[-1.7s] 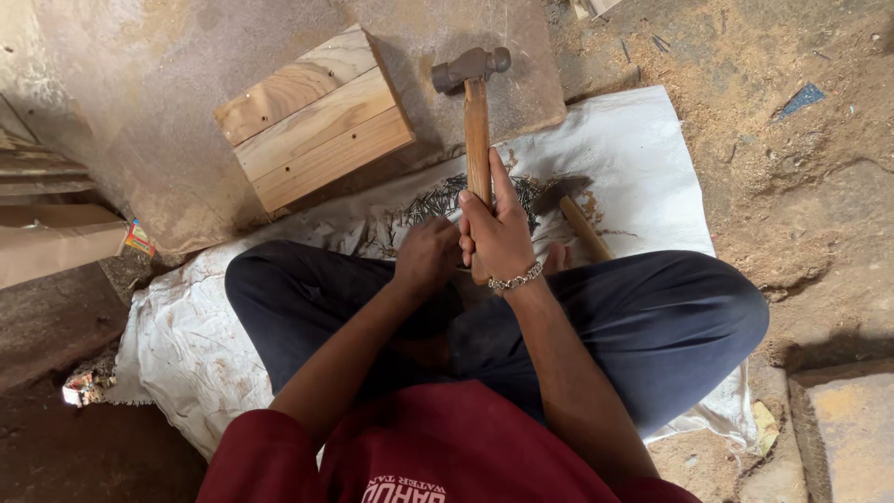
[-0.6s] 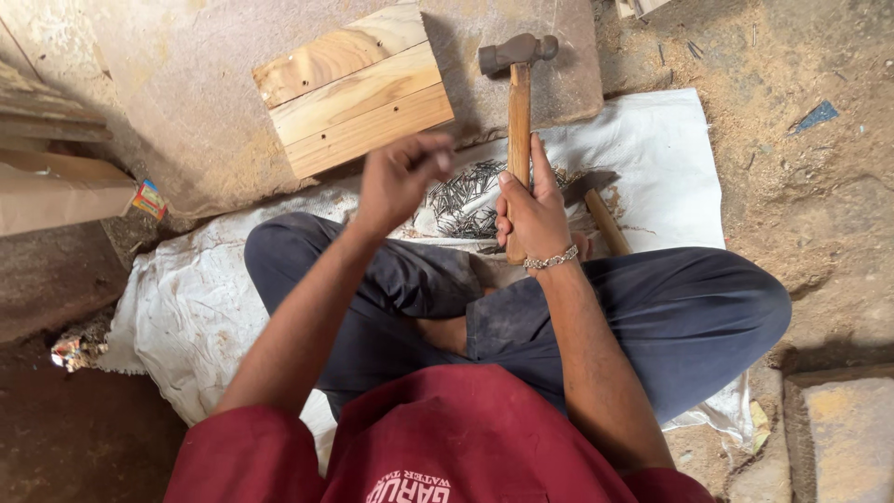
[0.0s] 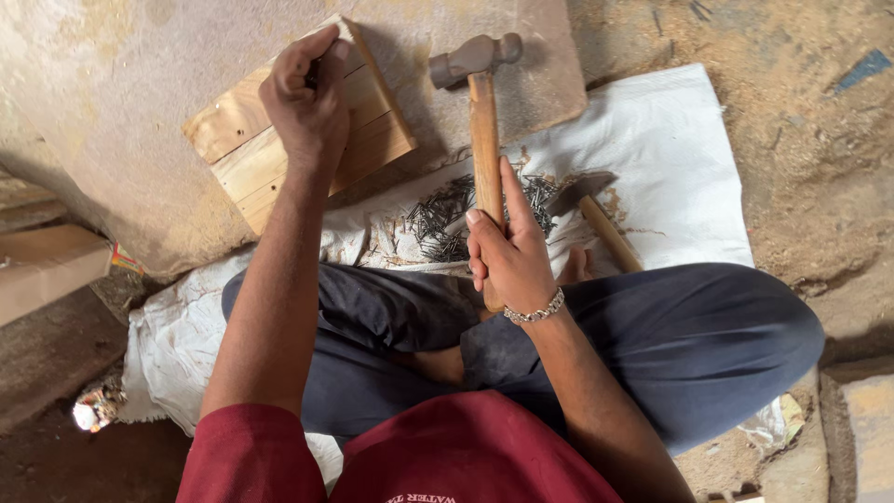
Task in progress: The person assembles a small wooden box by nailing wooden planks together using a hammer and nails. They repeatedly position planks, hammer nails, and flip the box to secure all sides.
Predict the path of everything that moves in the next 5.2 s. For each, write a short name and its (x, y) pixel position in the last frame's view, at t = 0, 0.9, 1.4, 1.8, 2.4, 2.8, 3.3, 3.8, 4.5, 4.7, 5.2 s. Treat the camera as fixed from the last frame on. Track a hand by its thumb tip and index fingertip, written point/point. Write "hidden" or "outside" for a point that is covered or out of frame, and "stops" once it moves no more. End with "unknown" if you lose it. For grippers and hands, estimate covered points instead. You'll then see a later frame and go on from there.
ball-peen hammer with wooden handle: (483, 129) (406, 54) (382, 50) outside (447, 53) (493, 99) (505, 119) (501, 125) stops
small dark nail: (339, 38) (371, 34) (377, 32) hidden hidden hidden hidden hidden hidden hidden hidden
left hand: (338, 46)/(338, 41) (376, 39)/outside (384, 35)/outside (350, 39)/outside (349, 32)/outside (346, 33)/outside (484, 235)/(476, 224) (483, 229)/(480, 225) (356, 72)/(361, 80) (359, 75)/(361, 77) (374, 67)/(378, 66)
right hand: (473, 216)/(500, 157) (438, 189)/(450, 115) (432, 172)/(429, 107) (460, 152)/(466, 98) (441, 154)/(430, 109) (490, 200)/(525, 136) (493, 192)/(523, 137) (486, 198)/(519, 140) (477, 207)/(509, 147) (477, 209)/(511, 150) (482, 208)/(518, 150)

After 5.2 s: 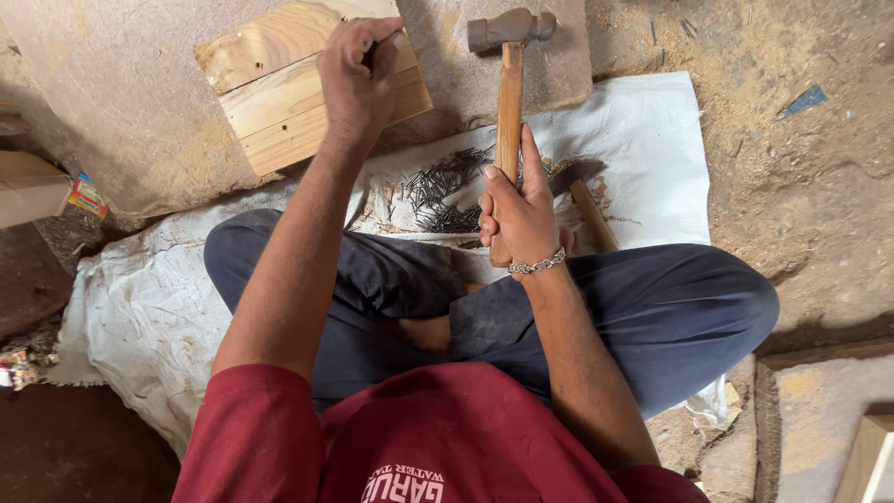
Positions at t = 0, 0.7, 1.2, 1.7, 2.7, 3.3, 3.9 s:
ball-peen hammer with wooden handle: (510, 101) (455, 65) (446, 57) (448, 64) (459, 139) (508, 140) (510, 138)
small dark nail: hidden hidden hidden hidden hidden (461, 209) (413, 126)
left hand: (395, 31)/(400, 30) (420, 33)/outside (392, 23)/outside (391, 9)/outside (461, 224)/(457, 210) (456, 212)/(452, 207) (406, 130)/(417, 120)
right hand: (488, 172)/(522, 126) (473, 171)/(491, 99) (492, 144)/(512, 78) (493, 148)/(511, 92) (464, 225)/(486, 166) (491, 208)/(519, 155) (493, 206)/(524, 154)

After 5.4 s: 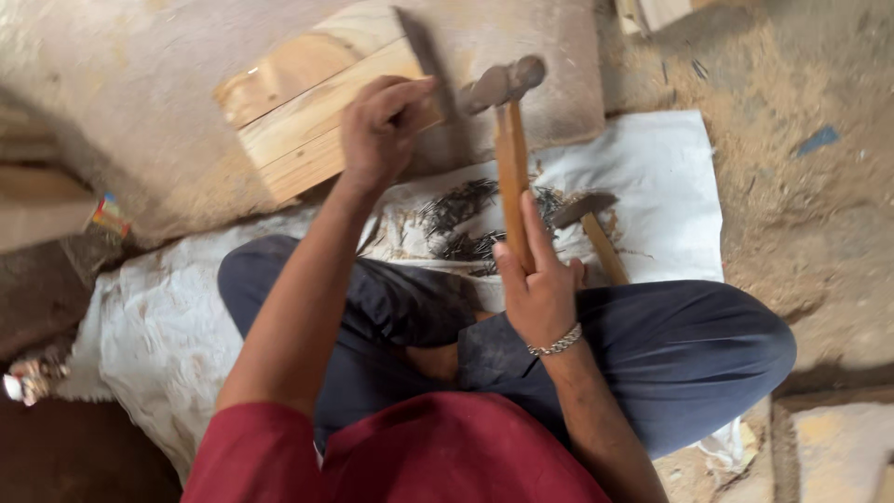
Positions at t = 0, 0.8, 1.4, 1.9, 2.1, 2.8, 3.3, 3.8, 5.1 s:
ball-peen hammer with wooden handle: (511, 151) (485, 112) (513, 69) (540, 37) (816, 258) (497, 204) (452, 87) (535, 269) (476, 33)
small wooden plank box: (324, 102) (324, 102) (324, 102) (324, 102) (324, 102) (324, 102) (350, 98) (391, 129) (305, 67)
left hand: (422, 101)/(428, 84) (447, 94)/(398, 23) (419, 88)/(378, 15) (411, 56)/(391, 19) (413, 58)/(393, 25) (358, 27)/outside (337, 139)/(333, 164) (394, 121)/(369, 42) (355, 86)/(301, 14)
right hand: (499, 247)/(532, 193) (496, 224)/(517, 162) (520, 205)/(555, 138) (546, 177)/(583, 112) (582, 218)/(725, 158) (489, 280)/(516, 226) (457, 168)/(485, 100) (515, 333)/(545, 280) (491, 192)/(516, 114)

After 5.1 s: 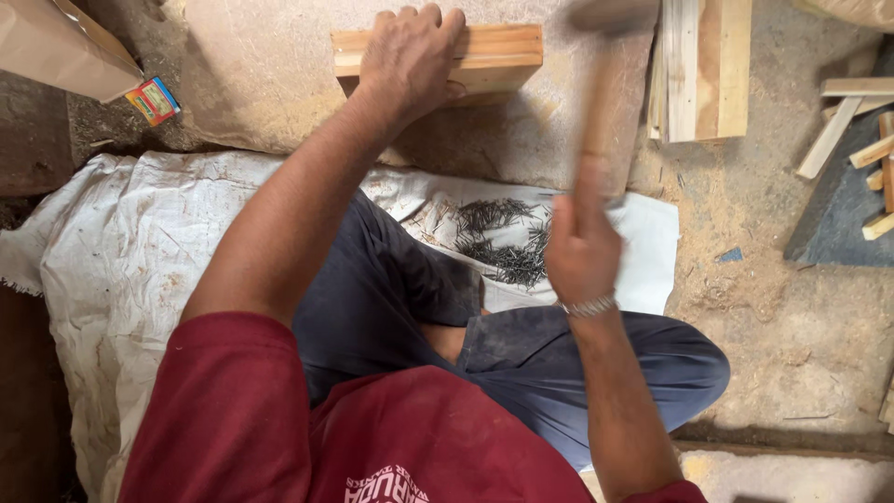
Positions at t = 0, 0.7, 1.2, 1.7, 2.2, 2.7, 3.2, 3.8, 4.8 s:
ball-peen hammer with wooden handle: (599, 98) (501, 195) (425, 116) (517, 222) (714, 91) (565, 206) (571, 199) (554, 205) (552, 203)
small wooden plank box: (439, 64) (446, 63) (456, 55) (453, 58) (447, 61) (445, 67) (457, 112) stops
left hand: (458, 95)/(448, 28) (401, 83)/(376, 26) (414, 82)/(383, 35) (428, 98)/outside (479, 74)/(482, 2) (486, 105)/(482, 36) (511, 152)/(507, 125) (485, 263)/(484, 260) (504, 155)/(510, 146)
right hand: (562, 205)/(599, 159) (501, 272)/(526, 229) (472, 198)/(486, 148) (503, 289)/(530, 248) (598, 182)/(649, 137) (538, 263)/(572, 223) (547, 244)/(571, 215) (522, 249)/(551, 225) (523, 88)/(529, 88)

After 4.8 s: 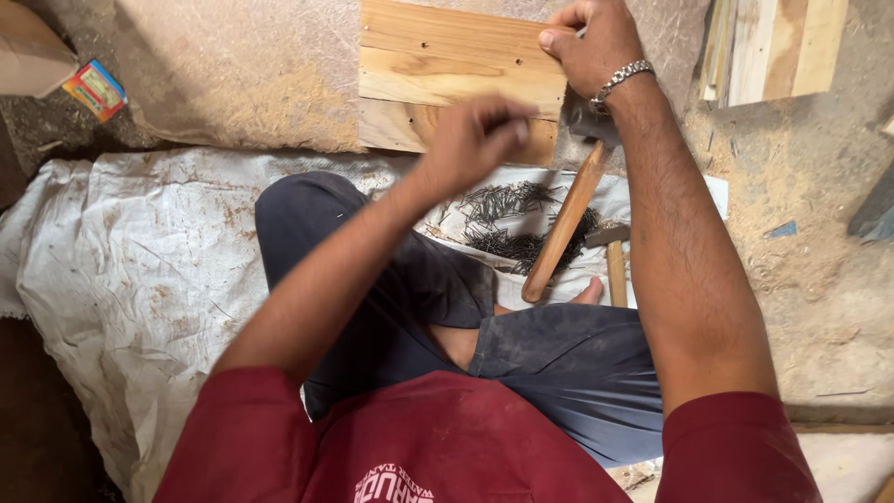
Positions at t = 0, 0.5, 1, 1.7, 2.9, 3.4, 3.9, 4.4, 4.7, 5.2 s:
ball-peen hammer with wooden handle: (580, 191) (580, 191) (600, 187) (594, 79) (827, 103) (617, 172) (600, 179) (594, 169) (560, 197) (560, 197)
small dark nail: (529, 120) hidden hidden (527, 27) hidden hidden hidden hidden hidden hidden
small dark nail: hidden hidden hidden hidden hidden hidden hidden hidden (446, 130) outside
left hand: (521, 131)/(529, 117) (499, 37)/(492, 38) (507, 29)/(494, 38) (527, 29)/(516, 4) (512, 4)/outside (523, 7)/outside (492, 241)/(485, 231) (500, 225)/(498, 224) (441, 139)/(434, 102) (409, 0)/outside
right hand: (544, 36)/(552, 34) (593, 118)/(624, 89) (567, 231)/(559, 210) (559, 153)/(598, 89) (656, 158)/(742, 119) (586, 211)/(650, 179) (547, 203)/(582, 171) (550, 207)/(587, 179) (560, 133)/(570, 108) (433, 23)/(437, 12)

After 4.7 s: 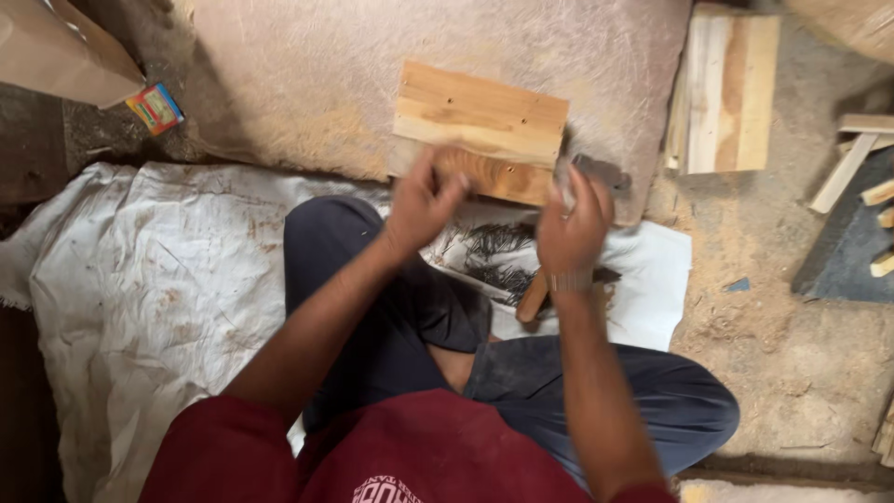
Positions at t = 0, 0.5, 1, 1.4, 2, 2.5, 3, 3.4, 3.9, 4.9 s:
ball-peen hammer with wooden handle: (570, 224) (570, 224) (578, 221) (589, 216) (504, 96) (576, 65) (657, 110) (541, 133) (573, 218) (556, 213)
small wooden plank box: (479, 133) (479, 133) (479, 133) (479, 133) (479, 133) (479, 133) (479, 133) (479, 133) (482, 133) (438, 102)
small dark nail: (464, 175) (449, 72) (452, 73) (458, 73) (456, 77) hidden hidden hidden hidden hidden
left hand: (460, 181)/(456, 151) (442, 73)/(447, 65) (446, 74)/(450, 65) (451, 80)/(459, 67) (454, 76)/(429, 17) (431, 79)/(411, 15) (430, 75)/(416, 32) (438, 64)/(421, 37) (430, 110)/(397, 97) (412, 182)/(425, 178)
right hand: (558, 185)/(566, 166) (457, 91)/(461, 84) (546, 257)/(595, 244) (555, 256)/(565, 242) (502, 190)/(528, 138) (539, 174)/(585, 134) (568, 186)/(606, 161) (541, 191)/(572, 152) (546, 264)/(583, 232) (525, 247)/(559, 222)

